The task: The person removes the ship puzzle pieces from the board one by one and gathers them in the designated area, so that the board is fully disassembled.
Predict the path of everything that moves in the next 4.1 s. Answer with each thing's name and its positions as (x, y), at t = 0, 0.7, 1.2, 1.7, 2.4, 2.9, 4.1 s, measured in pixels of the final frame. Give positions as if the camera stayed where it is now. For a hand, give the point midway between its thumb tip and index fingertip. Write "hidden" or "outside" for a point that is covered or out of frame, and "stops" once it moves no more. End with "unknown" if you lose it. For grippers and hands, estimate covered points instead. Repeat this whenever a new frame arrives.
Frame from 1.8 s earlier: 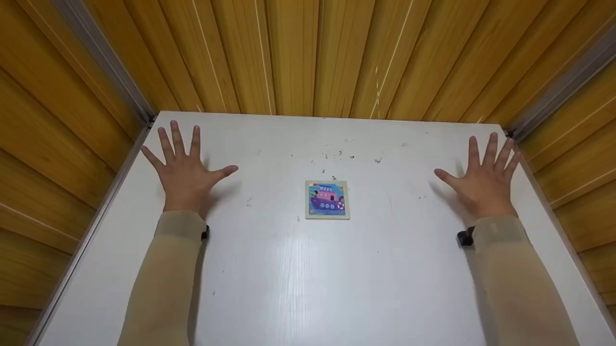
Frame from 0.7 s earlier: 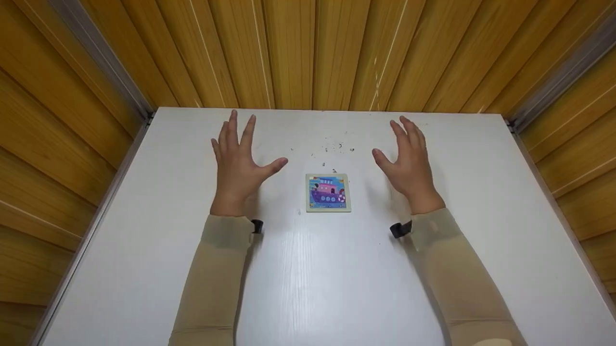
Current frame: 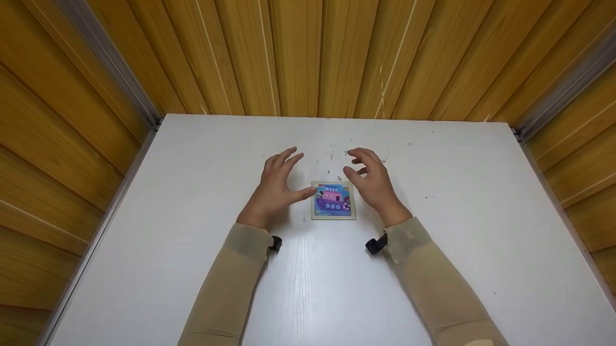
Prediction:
left hand: (315, 175) (324, 203) stops
right hand: (350, 162) (329, 189) (327, 195) (328, 197) (327, 198) (328, 198) (332, 192)

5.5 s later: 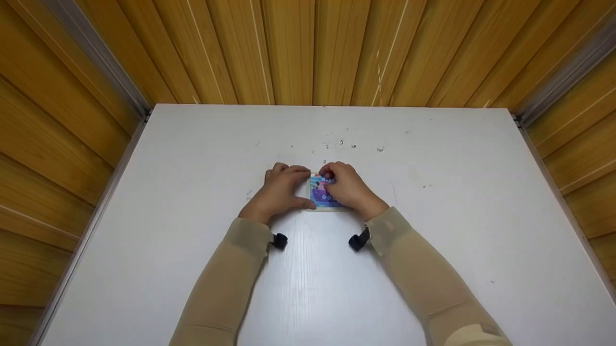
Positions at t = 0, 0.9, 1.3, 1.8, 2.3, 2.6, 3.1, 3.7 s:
light blue corner puzzle piece with dark spot: (316, 182) (315, 181) (315, 181) (315, 181) (315, 181) (315, 181) (316, 180) (338, 165)
right hand: (328, 183) (325, 182) (325, 183) (324, 181) (324, 181) (325, 181) (325, 180) (347, 168)

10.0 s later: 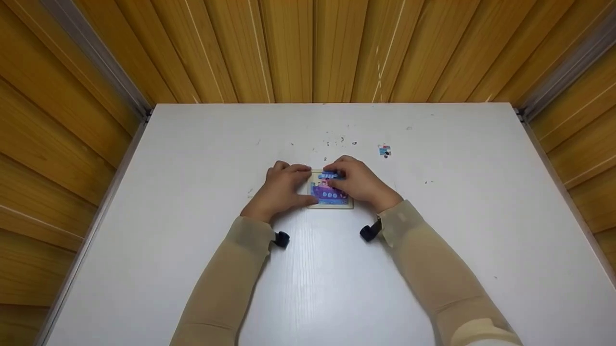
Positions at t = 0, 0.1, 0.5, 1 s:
blue and pink puzzle piece with windows: (328, 176) (328, 176) (334, 161) (352, 145)
right hand: (330, 179) (331, 178) (340, 166) (361, 150)

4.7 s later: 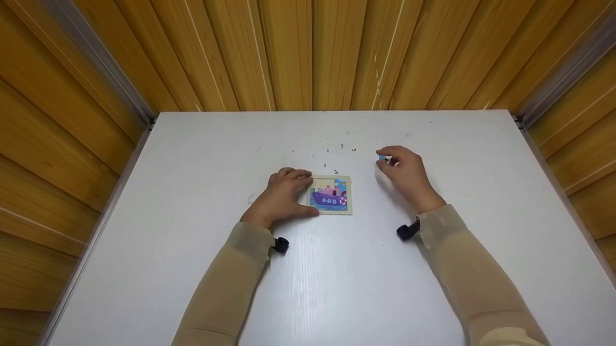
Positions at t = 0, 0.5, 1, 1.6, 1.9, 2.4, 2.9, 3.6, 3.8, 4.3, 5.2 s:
right hand: (383, 160) (357, 174) (339, 189) (338, 192) (339, 193) (339, 192) (339, 186) (339, 188) (338, 188) (340, 188) (345, 189)

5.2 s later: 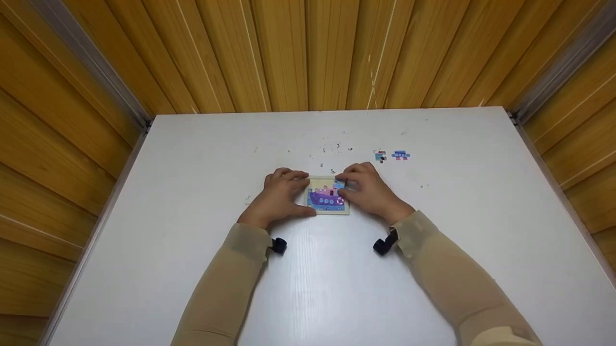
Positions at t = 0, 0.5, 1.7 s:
sky blue corner puzzle piece: (340, 185) (340, 180) (377, 152)
right hand: (342, 188) (347, 182) (384, 155)

